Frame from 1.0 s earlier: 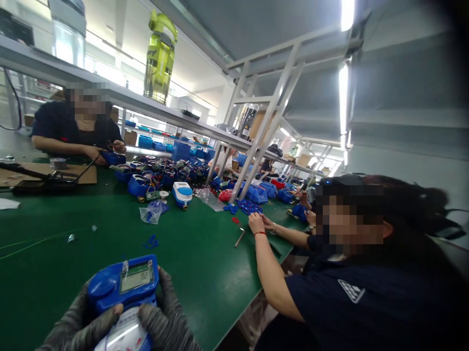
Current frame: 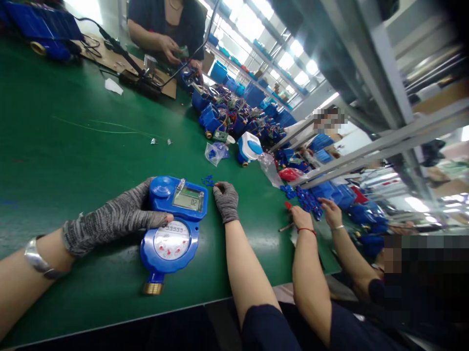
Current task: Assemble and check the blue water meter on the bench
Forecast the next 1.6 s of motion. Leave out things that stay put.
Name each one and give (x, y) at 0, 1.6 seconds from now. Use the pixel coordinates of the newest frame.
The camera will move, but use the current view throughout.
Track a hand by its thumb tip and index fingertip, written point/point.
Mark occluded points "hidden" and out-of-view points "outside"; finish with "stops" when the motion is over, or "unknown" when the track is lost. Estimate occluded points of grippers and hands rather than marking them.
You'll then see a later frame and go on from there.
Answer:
blue water meter with LCD and white dial: (173, 227) (171, 214)
left hand: (175, 215)/(178, 186) (165, 195)/(158, 179)
right hand: (216, 188)/(216, 186) (225, 197)/(223, 196)

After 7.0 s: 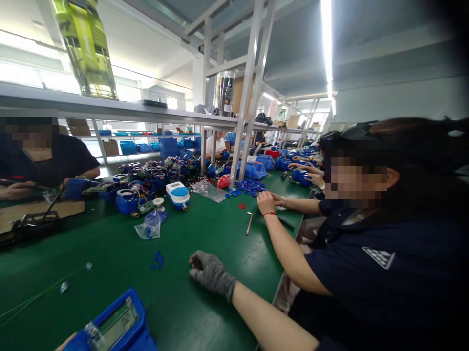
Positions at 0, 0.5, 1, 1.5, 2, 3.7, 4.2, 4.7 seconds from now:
right hand: (196, 271)/(193, 264) (170, 257)/(170, 252) (174, 252)/(170, 251) (165, 259)/(165, 257) (170, 256)/(171, 257) (178, 270)/(177, 269) (148, 302)/(146, 301) outside

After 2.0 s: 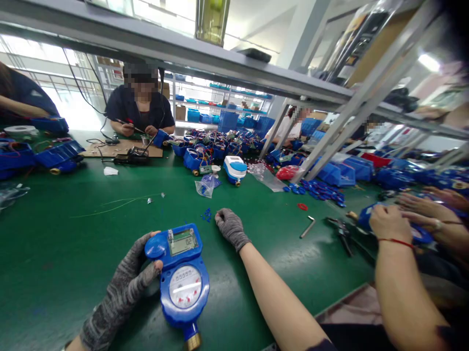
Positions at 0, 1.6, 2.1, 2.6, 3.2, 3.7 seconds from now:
blue water meter with LCD and white dial: (181, 273) hidden hidden (177, 274) (164, 293) (163, 292)
right hand: (218, 216)/(217, 217) (222, 230)/(221, 229) (211, 239)/(210, 238) (189, 259)/(190, 260) (163, 274)/(160, 276) (157, 287)/(158, 282)

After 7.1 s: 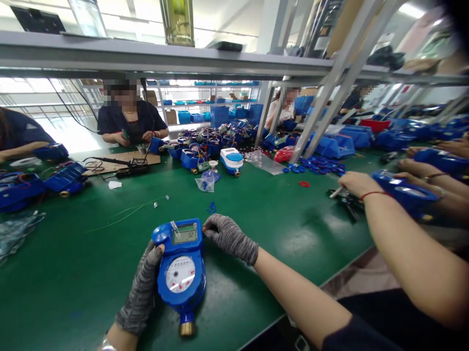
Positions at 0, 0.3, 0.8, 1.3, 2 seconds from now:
blue water meter with LCD and white dial: (181, 263) (182, 264) (181, 263) (181, 259) (180, 252)
right hand: (206, 230)/(205, 231) (205, 237)/(204, 236) (200, 231)/(198, 234) (205, 240)/(200, 240) (216, 208)/(216, 209)

